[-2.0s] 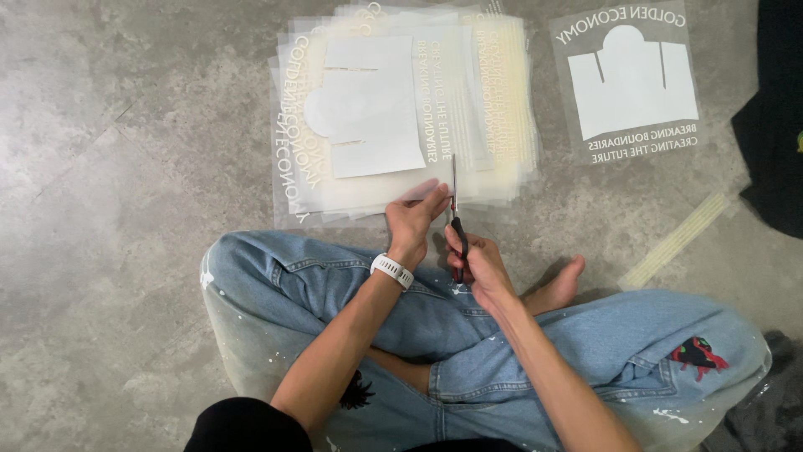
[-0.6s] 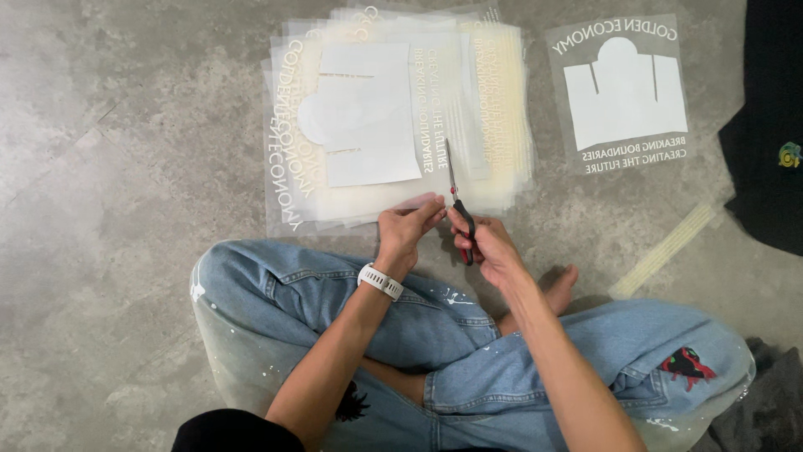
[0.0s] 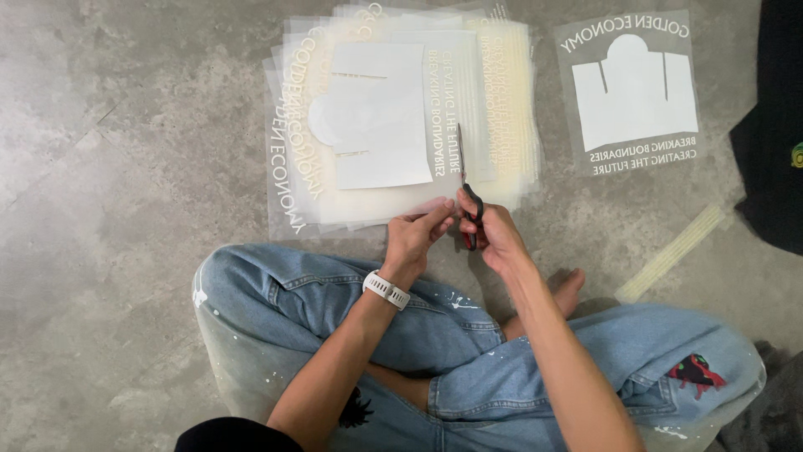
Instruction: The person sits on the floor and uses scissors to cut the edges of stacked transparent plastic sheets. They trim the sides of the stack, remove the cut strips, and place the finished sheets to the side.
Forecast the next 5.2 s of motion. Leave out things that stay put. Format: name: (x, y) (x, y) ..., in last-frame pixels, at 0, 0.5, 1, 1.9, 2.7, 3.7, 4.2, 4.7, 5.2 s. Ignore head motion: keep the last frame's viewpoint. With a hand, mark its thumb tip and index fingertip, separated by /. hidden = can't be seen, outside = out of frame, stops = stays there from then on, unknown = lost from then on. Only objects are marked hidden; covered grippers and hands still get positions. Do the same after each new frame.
black and red scissors: (463, 177) (462, 161) (467, 146) (468, 115) (471, 84) (518, 126) (532, 135) (682, 284) (603, 155)
clear sheet with white print: (375, 117) (374, 114) (381, 116) (383, 116) (387, 118) (393, 126) (399, 131) (422, 135) (492, 151)
yellow-striped plastic strip: hidden hidden hidden hidden hidden (533, 54) (538, 74) (691, 241) (691, 259)
left hand: (454, 201)/(448, 202) (454, 200)/(446, 198) (459, 202)/(450, 199) (461, 204)/(452, 201) (466, 207)/(457, 206) (462, 203)/(454, 205) (467, 209)/(458, 212) (492, 230)/(480, 231) (507, 257)/(490, 231)
right hand: (455, 188)/(458, 212) (450, 173)/(460, 200) (453, 155)/(469, 184) (452, 123)/(469, 150) (454, 91)/(471, 120) (490, 151)/(529, 143) (525, 155)/(545, 155) (651, 260)/(653, 279) (546, 171)/(560, 179)

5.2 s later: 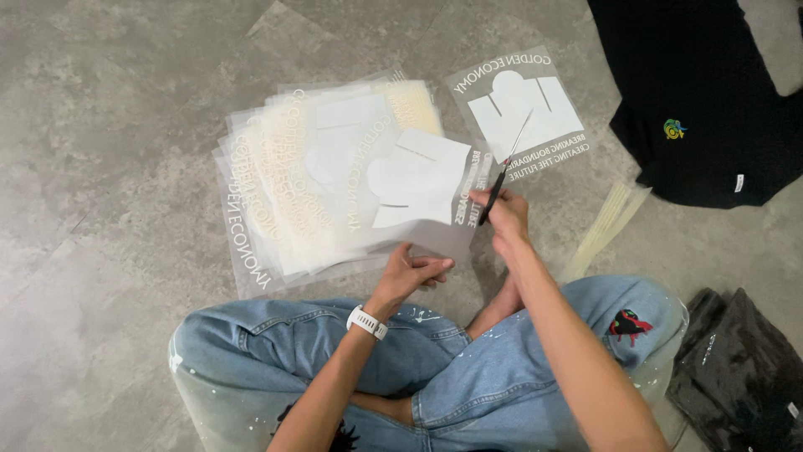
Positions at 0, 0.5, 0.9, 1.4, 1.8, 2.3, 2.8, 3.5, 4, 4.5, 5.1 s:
black and red scissors: (506, 166) (580, 146) (588, 157) (505, 187) (481, 192) (473, 192) (456, 199) (427, 258) (418, 281) (408, 265) (409, 267)
clear sheet with white print: (417, 182) (529, 120) stops
clear sheet with white print: (348, 141) (348, 141) (348, 141) (362, 156) (367, 159) (369, 151) (333, 202) (311, 201) (299, 204) (303, 200) (308, 200)
left hand: (449, 265)/(435, 249) (394, 237)/(374, 195) (387, 239)/(363, 203) (372, 229)/(363, 209) (382, 230)/(366, 206) (357, 220)/(361, 209) (378, 288)/(385, 270) (388, 230)/(388, 234) (391, 233)/(390, 233) (395, 237)/(392, 237) (398, 237)/(394, 236)
right hand: (466, 189)/(481, 192) (544, 156)/(556, 165) (549, 164)/(556, 175) (470, 196)/(476, 210) (453, 211)/(460, 222) (444, 209)/(452, 220) (416, 225)/(429, 227) (412, 275)/(419, 295) (413, 298)/(421, 318) (399, 281)/(411, 302) (398, 282)/(409, 305)

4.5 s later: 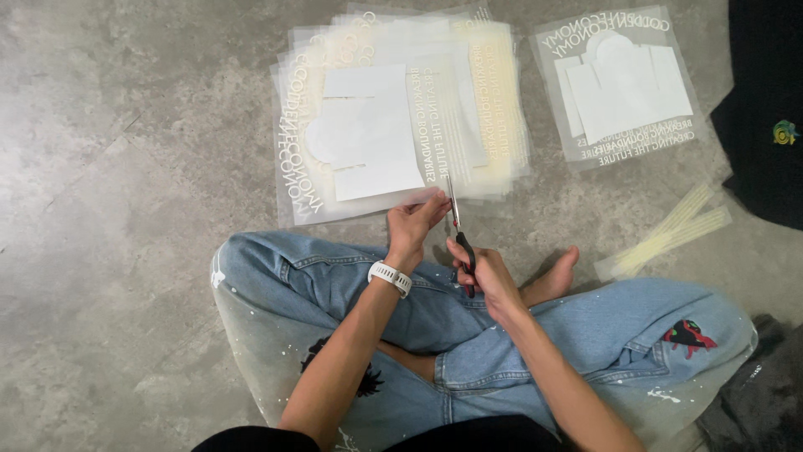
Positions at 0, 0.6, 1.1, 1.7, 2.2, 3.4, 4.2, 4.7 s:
black and red scissors: (457, 225) (457, 226) (457, 218) (460, 212) (460, 207) (465, 189) (465, 174) (465, 170)
clear sheet with white print: (369, 132) (372, 134) (371, 137) (373, 139) (378, 141) stops
left hand: (446, 192)/(441, 192) (449, 194)/(443, 192) (445, 199)/(439, 196) (446, 202)/(441, 198) (449, 204)/(444, 202) (455, 207)/(452, 208) stops
right hand: (445, 239)/(451, 263) (443, 240)/(448, 266) (443, 234)/(451, 258) (451, 228)/(458, 253) (454, 219)/(459, 245) (454, 199)/(459, 223) (454, 181)/(459, 209) (453, 176)/(462, 206)

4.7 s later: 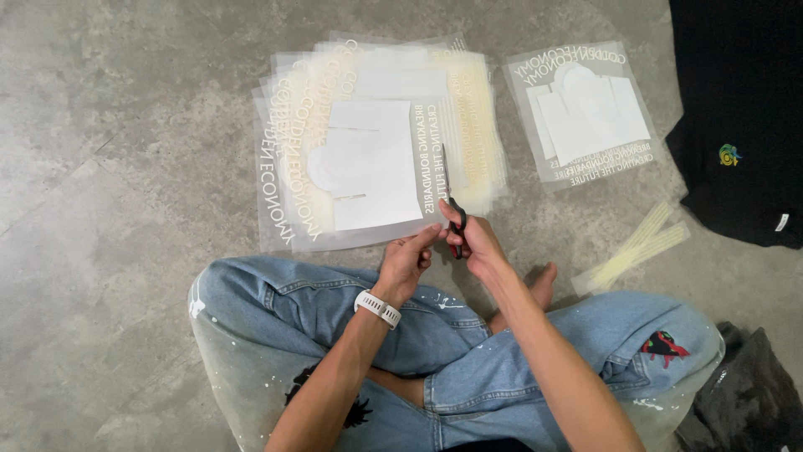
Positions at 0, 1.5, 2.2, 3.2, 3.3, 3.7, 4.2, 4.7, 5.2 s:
black and red scissors: (448, 192) (453, 159) (456, 144) (501, 193) (482, 194) (482, 192) (479, 198) (494, 196) (505, 194)
clear sheet with white print: (369, 166) (377, 165) (382, 164) (388, 164) (388, 165) (391, 168) stops
right hand: (437, 198)/(446, 227) (436, 165)/(453, 191) (435, 147)/(453, 172) (462, 207)/(489, 208) (453, 212)/(483, 212) (464, 216)/(492, 212) (477, 224)/(496, 216) (481, 213)/(510, 214) (500, 212)/(521, 211)

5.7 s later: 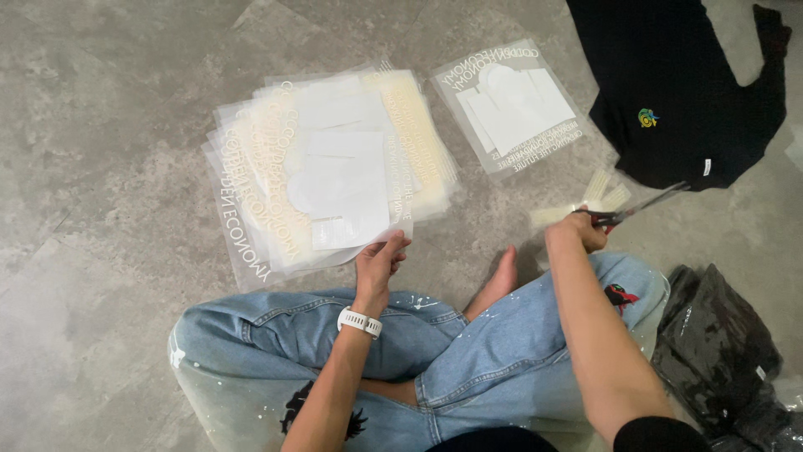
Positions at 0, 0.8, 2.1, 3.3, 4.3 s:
black and red scissors: (625, 213) (541, 175) (599, 131) (473, 185) (455, 185)
clear sheet with white print: (344, 190) (345, 187) (517, 108) (517, 100) (517, 100)
clear sheet with white print: hidden hidden (364, 147) (354, 151) (338, 177)
yellow-striped plastic strip: (558, 215) (551, 181) hidden (575, 200) (575, 200)
left hand: (404, 230)/(403, 239) (413, 234)/(411, 239) (403, 231)/(401, 218) (378, 223)/(360, 200) (408, 261)/(403, 271)
right hand: (583, 204)/(587, 215) (508, 181)/(515, 188) (567, 131)/(570, 148) (451, 200)/(460, 213) (414, 214)/(429, 211)

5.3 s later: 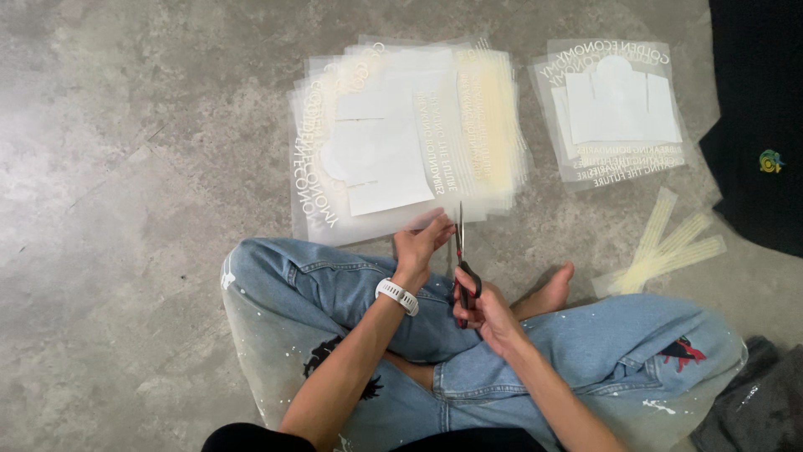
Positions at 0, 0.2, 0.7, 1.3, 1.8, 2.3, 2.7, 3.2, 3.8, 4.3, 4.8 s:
black and red scissors: (460, 251) (460, 245) (461, 252) (465, 245) (467, 236) (467, 230) (468, 224) (469, 215) (471, 209) (476, 224) (475, 193)
clear sheet with white print: (379, 153) (380, 151) (382, 151) (388, 151) (392, 151) (392, 152) (394, 152) (395, 152) stops
left hand: (446, 216)/(441, 213) (446, 218)/(441, 214) (446, 221)/(438, 215) (450, 226)/(441, 219) (452, 227)/(443, 221) (453, 227)/(444, 222) (454, 228)/(446, 222) (456, 229)/(448, 224) (454, 225)/(447, 222) (456, 222)/(450, 218) (461, 228)/(455, 225)
right hand: (456, 267)/(453, 292) (451, 261)/(454, 283) (449, 268)/(454, 290) (458, 260)/(463, 283) (462, 252)/(466, 276) (459, 243)/(463, 267) (459, 233)/(462, 258) (460, 223)/(462, 248) (464, 219)/(466, 243) (474, 234)/(474, 262) (469, 199)/(472, 228)

